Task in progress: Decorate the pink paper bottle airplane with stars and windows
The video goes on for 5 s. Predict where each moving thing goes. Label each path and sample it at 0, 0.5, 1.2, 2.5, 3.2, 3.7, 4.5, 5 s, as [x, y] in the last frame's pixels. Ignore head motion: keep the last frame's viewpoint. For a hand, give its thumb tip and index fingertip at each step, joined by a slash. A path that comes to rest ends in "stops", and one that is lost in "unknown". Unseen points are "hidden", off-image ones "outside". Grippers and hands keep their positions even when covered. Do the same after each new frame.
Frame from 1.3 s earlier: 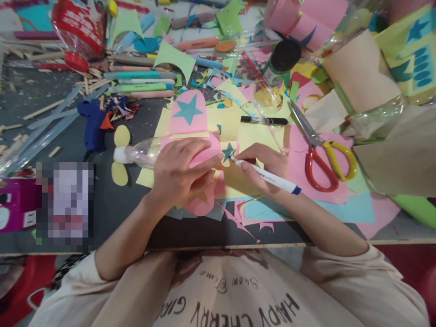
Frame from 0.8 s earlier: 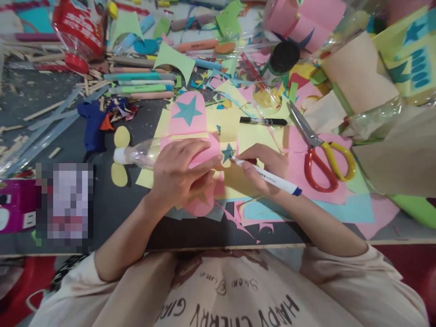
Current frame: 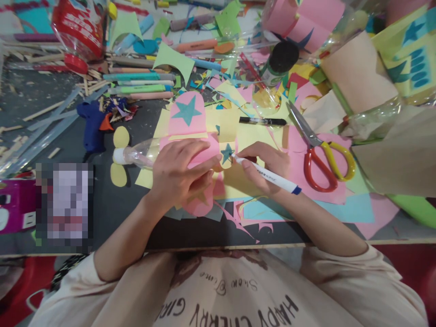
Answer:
pink paper bottle airplane: [186, 152] [186, 152] [186, 152] [186, 153] [187, 151] [187, 152] [187, 152] [208, 139]
white marker with blue end: [267, 175] [270, 174] [267, 174] [269, 176] [269, 177] [268, 177] [289, 154] [269, 148]
left hand: [206, 169]/[219, 160] [207, 169]/[219, 159] [208, 169]/[218, 159] [210, 171]/[218, 159] [207, 171]/[221, 160] [208, 170]/[218, 159] [206, 169]/[219, 162] [219, 191]/[231, 182]
right hand: [242, 160]/[234, 164] [245, 159]/[238, 163] [241, 161]/[234, 167] [243, 161]/[236, 170] [245, 161]/[236, 170] [244, 162]/[239, 172] [265, 139]/[257, 133] [240, 151]/[255, 122]

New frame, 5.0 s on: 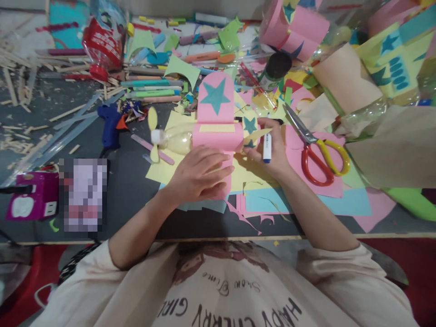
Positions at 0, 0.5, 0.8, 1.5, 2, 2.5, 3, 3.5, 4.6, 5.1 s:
pink paper bottle airplane: [213, 136] [233, 120] [233, 120] [233, 120] [233, 120] [233, 120] [234, 119] [225, 130] [214, 121] [216, 123]
white marker with blue end: [268, 144] [318, 138] [258, 176] [258, 154] [254, 164] [263, 166] [294, 117] [279, 131] [238, 179] [297, 162]
left hand: [223, 182]/[234, 173] [221, 172]/[221, 173] [217, 163]/[212, 171] [225, 164]/[210, 169] [217, 157]/[209, 165] [216, 155]/[204, 170] [218, 160]/[213, 163] [222, 165]/[223, 153] [222, 166]/[202, 128] [199, 146]/[184, 125]
right hand: [241, 148]/[255, 121] [288, 129]/[303, 112] [242, 173]/[227, 162] [240, 153]/[238, 148] [237, 168]/[226, 150] [249, 178]/[229, 153] [277, 119]/[286, 96] [254, 145]/[259, 115] [217, 188]/[221, 177] [273, 169]/[273, 152]

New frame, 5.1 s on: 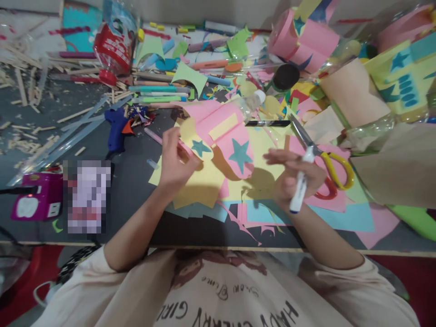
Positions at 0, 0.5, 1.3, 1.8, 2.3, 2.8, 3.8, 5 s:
pink paper bottle airplane: [221, 130] [234, 149] [232, 156] [235, 161] [232, 154] stops
white marker with blue end: [302, 179] [328, 165] [306, 166] [273, 156] [260, 157] [257, 158] [256, 159] [269, 152]
left hand: [203, 153]/[190, 132] [209, 160]/[202, 132] [206, 170]/[206, 139] [208, 174]/[210, 149] [209, 167]/[201, 146] [209, 167]/[203, 144] [210, 168]/[202, 147] [205, 167]/[200, 151]
right hand: [278, 184]/[278, 166] [304, 158]/[289, 145] [287, 152]/[272, 152] [239, 149]/[239, 153] [227, 151]/[229, 157] [226, 152]/[229, 162] [226, 151]/[229, 163] [234, 144]/[238, 157]

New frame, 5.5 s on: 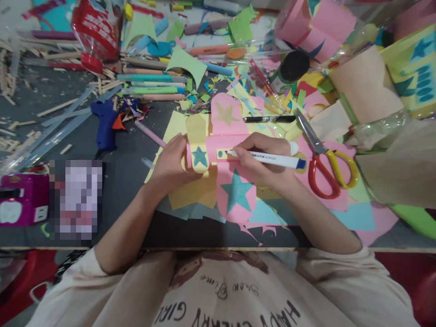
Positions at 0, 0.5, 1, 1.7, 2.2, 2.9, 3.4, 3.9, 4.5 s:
white marker with blue end: [266, 158] [267, 158] [265, 160] [267, 159] [274, 158] [270, 160] [270, 159] [271, 158] [281, 154]
right hand: [234, 149]/[238, 164] [233, 152]/[238, 166] [230, 154]/[235, 171] [231, 150]/[236, 167] [233, 157]/[242, 158] [236, 158]/[241, 167] [235, 156]/[240, 165] [235, 155]/[240, 164] [243, 149]/[251, 158]

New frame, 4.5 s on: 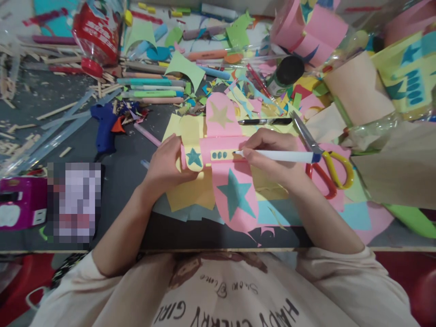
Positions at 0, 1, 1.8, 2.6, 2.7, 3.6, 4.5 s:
white marker with blue end: [278, 155] [273, 158] [271, 160] [245, 169] [243, 170] [269, 159] [271, 157]
left hand: [197, 167]/[189, 152] [198, 166]/[189, 152] [203, 166]/[192, 152] [205, 162]/[194, 135] unknown
right hand: [240, 151]/[249, 160] [236, 156]/[246, 164] [236, 159]/[244, 167] [226, 158]/[215, 156] [225, 157]/[214, 156] [234, 150]/[238, 158] [237, 147]/[240, 161]

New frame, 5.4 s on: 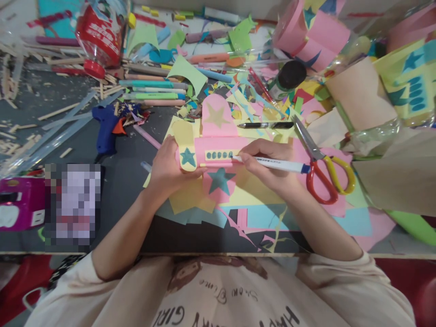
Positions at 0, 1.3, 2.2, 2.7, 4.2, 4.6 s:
white marker with blue end: [272, 163] [270, 162] [278, 157] stops
left hand: [206, 169]/[190, 142] [208, 168]/[192, 139] [207, 168]/[190, 141] [207, 169]/[190, 142] [205, 168]/[187, 150] [203, 168]/[187, 147]
right hand: [235, 154]/[242, 168] [237, 154]/[239, 166] [241, 144]/[252, 160] [242, 147]/[256, 163] [244, 145]/[254, 160] [246, 145]/[253, 161]

